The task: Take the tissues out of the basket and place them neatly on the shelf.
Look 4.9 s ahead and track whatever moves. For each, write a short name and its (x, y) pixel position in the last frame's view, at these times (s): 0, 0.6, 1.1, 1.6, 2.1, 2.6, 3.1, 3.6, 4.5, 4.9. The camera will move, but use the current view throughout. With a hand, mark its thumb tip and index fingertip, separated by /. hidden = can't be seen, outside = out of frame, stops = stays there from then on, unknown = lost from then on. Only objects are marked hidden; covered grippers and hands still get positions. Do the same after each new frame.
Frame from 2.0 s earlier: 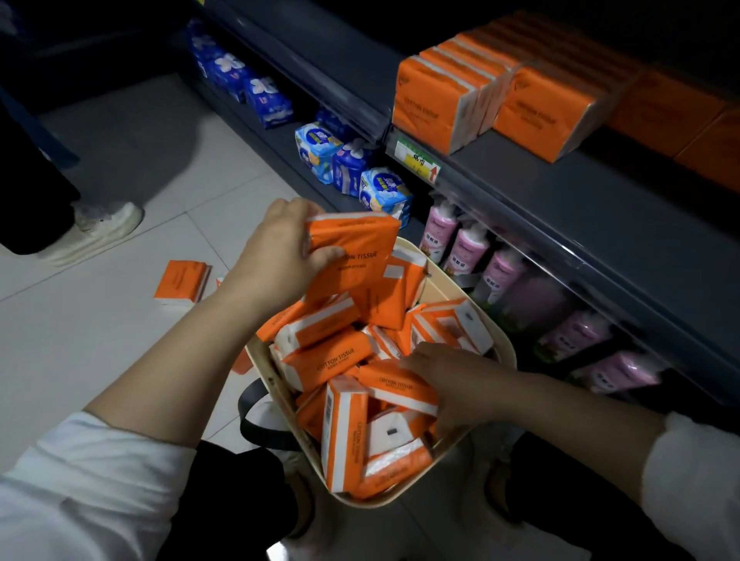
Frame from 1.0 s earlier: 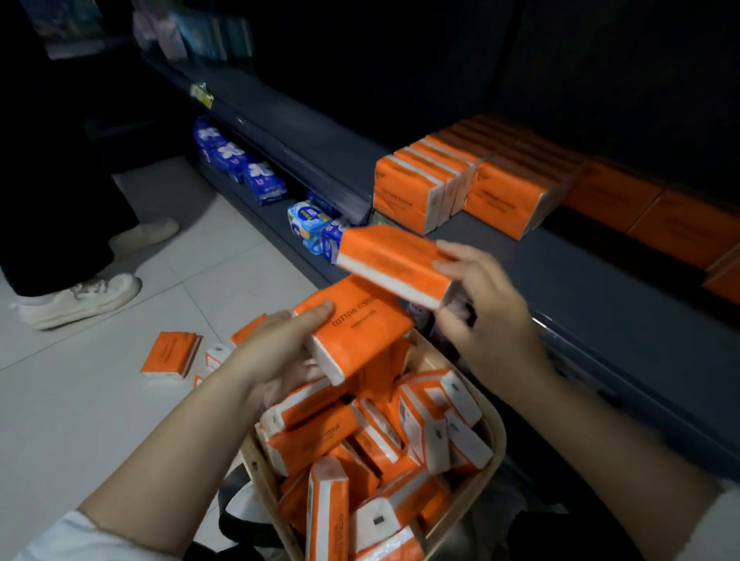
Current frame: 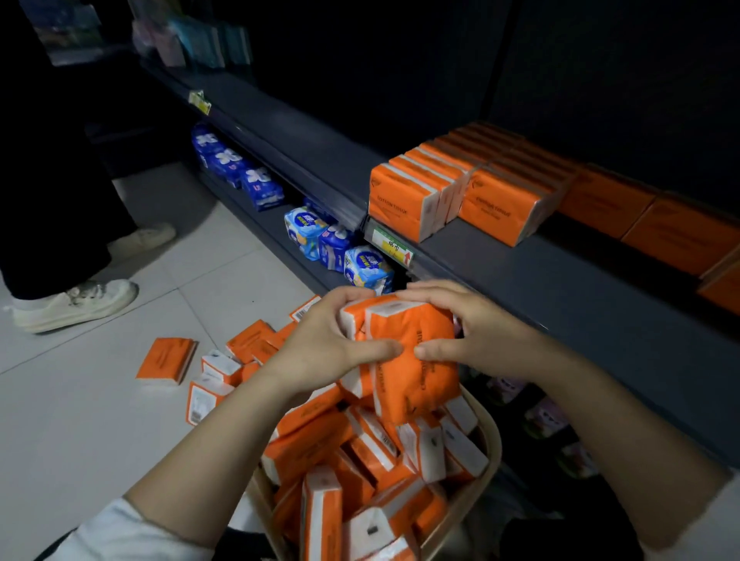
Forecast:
orange tissue pack: (356, 341) (372, 297) (386, 291) (395, 292) (406, 290) (431, 290) (483, 221) (474, 225) stops
orange tissue pack: (412, 356) (474, 282) (507, 233) (489, 215) (489, 211) (491, 199) stops
left hand: (399, 348)/(380, 298) (367, 290)/(357, 263) (377, 281)/(362, 248) (385, 285)/(377, 268) (395, 278)/(391, 269) (401, 286)/(387, 268) (381, 321)/(377, 293) (377, 325)/(371, 302) (294, 353)/(291, 335) (299, 355)/(298, 336)
right hand: (409, 352)/(392, 287) (488, 260)/(481, 252) (515, 245)/(536, 241) (494, 229)/(519, 226) (509, 212)/(530, 211) (462, 286)/(459, 257) (502, 229)/(519, 206) (489, 232)/(515, 205) (352, 369)/(344, 335) (372, 379)/(375, 360)

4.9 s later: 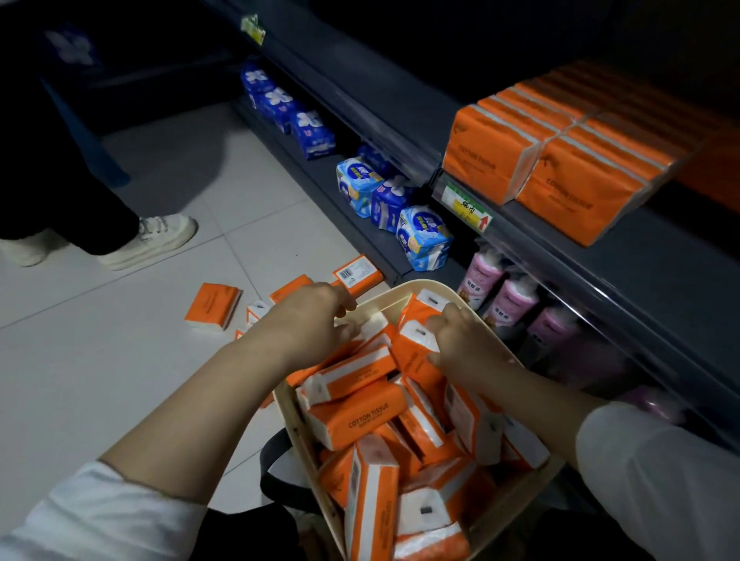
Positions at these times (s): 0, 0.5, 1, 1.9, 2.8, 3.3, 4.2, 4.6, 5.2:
orange tissue pack: (419, 353) (453, 302) (464, 298) (618, 180) (559, 201) (566, 198) (558, 198) stops
orange tissue pack: (318, 364) (340, 353) (326, 355) (416, 235) (454, 224) (492, 220) outside outside (737, 185)
left hand: (361, 321)/(359, 300) (363, 367)/(353, 332) (352, 387)/(352, 342) (397, 231)/(363, 204) (460, 227)/(434, 183) (494, 241)/(484, 177) (568, 307)/(567, 243) (591, 250)/(600, 187) (581, 250)/(602, 197)
right hand: (429, 352)/(433, 332) (477, 301)/(485, 284) (487, 298)/(492, 281) (643, 197)/(678, 190) (591, 217)/(610, 186) (616, 185)/(633, 152) outside outside outside

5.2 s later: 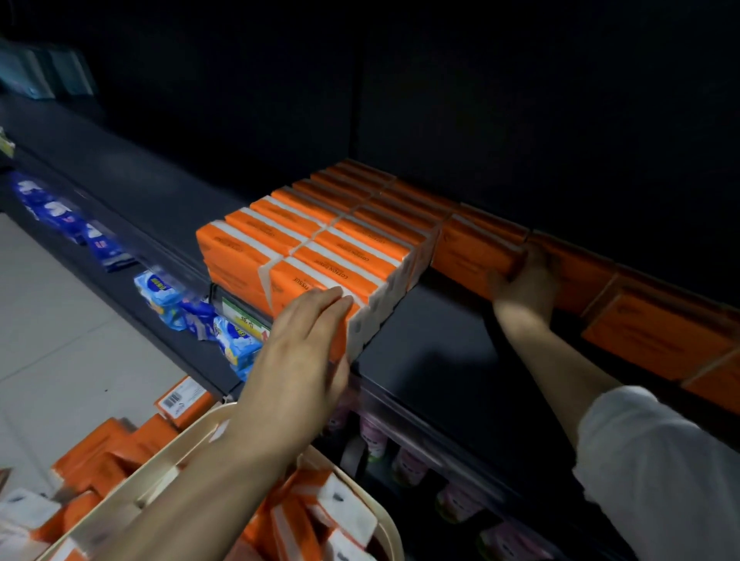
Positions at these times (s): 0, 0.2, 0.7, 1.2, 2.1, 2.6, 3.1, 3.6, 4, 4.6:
orange tissue pack: (294, 532) (294, 532) (294, 532) (294, 532) (258, 509) (139, 482) (36, 450) (72, 441) (96, 431) (147, 468)
orange tissue pack: (245, 481) (245, 481) (245, 481) (245, 481) (245, 481) (245, 481) (235, 473) (243, 475) (212, 385) (142, 431)
left hand: (341, 362)/(345, 304) (343, 360)/(347, 303) (326, 366)/(331, 298) outside/(187, 480) outside/(120, 485) (54, 495)/(94, 512) outside outside (32, 475)/(46, 457) (68, 465)/(144, 439)
right hand: (496, 270)/(528, 241) (499, 262)/(530, 237) (496, 293)/(526, 262) (294, 546)/(304, 472) (269, 513)/(269, 497) (158, 547)/(103, 535) (243, 479)/(258, 421) (253, 480)/(268, 439) (242, 414)/(248, 370) (241, 468)/(137, 427)

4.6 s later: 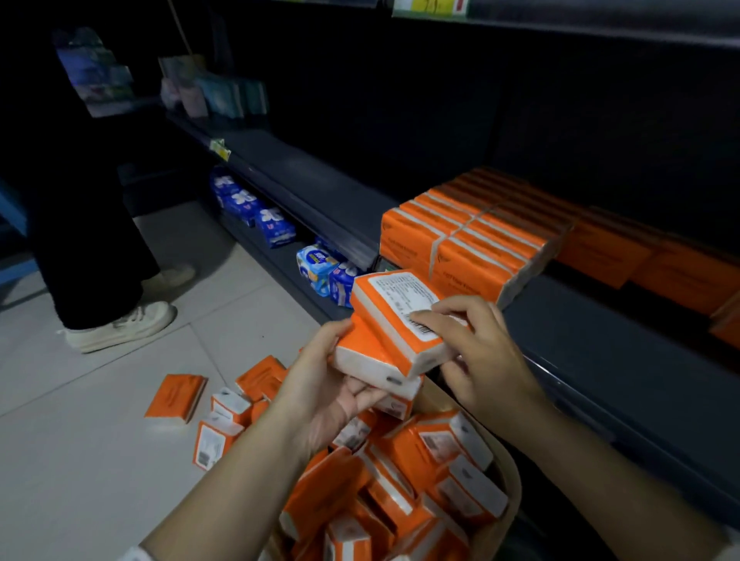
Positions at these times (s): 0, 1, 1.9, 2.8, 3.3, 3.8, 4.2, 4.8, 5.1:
orange tissue pack: (372, 356) (344, 314) (493, 353) (511, 345) (521, 343) (522, 335) (629, 268) (596, 275) (588, 272)
orange tissue pack: (404, 318) (417, 307) (600, 288) (603, 262) (599, 260) (634, 242) stops
left hand: (365, 330)/(382, 333) (380, 346)/(365, 308) (464, 342)/(473, 346) (482, 343)/(489, 335) (493, 338)/(496, 329) (491, 329)/(494, 319) (480, 327)/(477, 319) (466, 351)/(463, 367) (456, 361)/(451, 374)
right hand: (452, 353)/(411, 311) (443, 320)/(417, 313) (615, 315)/(602, 296) (614, 286)/(632, 273) (619, 282)/(637, 278) (549, 331)/(549, 312) (652, 292)/(681, 279) (610, 279)/(650, 262) (595, 279)/(635, 271)

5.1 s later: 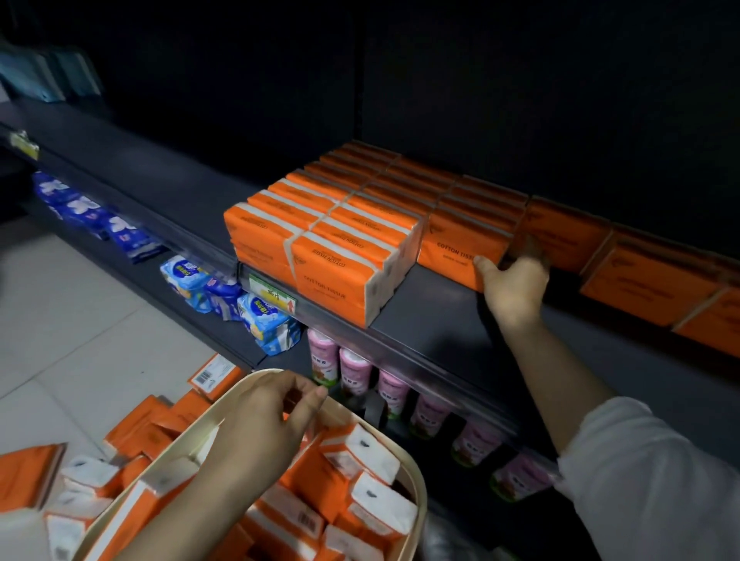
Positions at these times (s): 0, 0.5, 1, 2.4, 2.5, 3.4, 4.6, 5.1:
orange tissue pack: hidden outside outside (40, 410) (57, 413) (128, 394) (329, 399) (335, 388)
orange tissue pack: hidden hidden outside (74, 554) (85, 548) (192, 405) (469, 273) (452, 265)
left hand: (323, 385)/(320, 403) (218, 449)/(212, 435) (76, 491)/(78, 468) outside outside (89, 412)/(77, 391) (325, 409)/(317, 365) (330, 394)/(320, 349)
right hand: (471, 255)/(507, 241) (380, 322)/(396, 281) (206, 501)/(239, 444) (159, 498)/(125, 449) (162, 505)/(123, 466) (265, 358)/(258, 365) (495, 269)/(511, 253) (491, 252)/(508, 244)

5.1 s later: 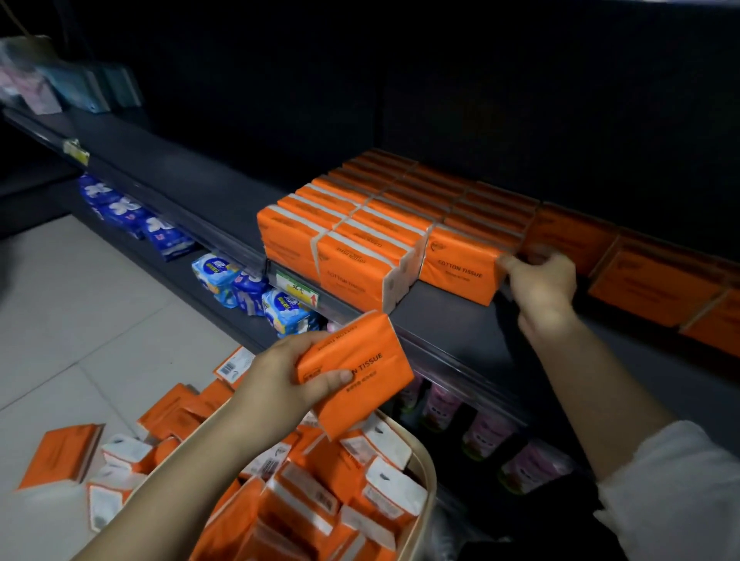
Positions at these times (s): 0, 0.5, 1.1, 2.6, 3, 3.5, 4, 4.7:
orange tissue pack: (354, 372) (358, 368) (438, 285) (453, 277) stops
orange tissue pack: outside outside outside outside outside (174, 498) (179, 474) (182, 399)
orange tissue pack: outside outside outside outside outside outside outside (303, 326)
left hand: (352, 373)/(343, 334) (351, 366)/(334, 329) (316, 364)/(293, 312) (172, 467)/(172, 418) (127, 489)/(129, 437) (154, 506)/(145, 432) (176, 501)/(163, 438) (179, 407)/(179, 404)
right hand: (500, 253)/(517, 246) (375, 342)/(367, 307) (463, 281)/(467, 248) (237, 503)/(256, 450) outside/(238, 528) (189, 463)/(186, 437) outside/(271, 553) (324, 323)/(326, 309)

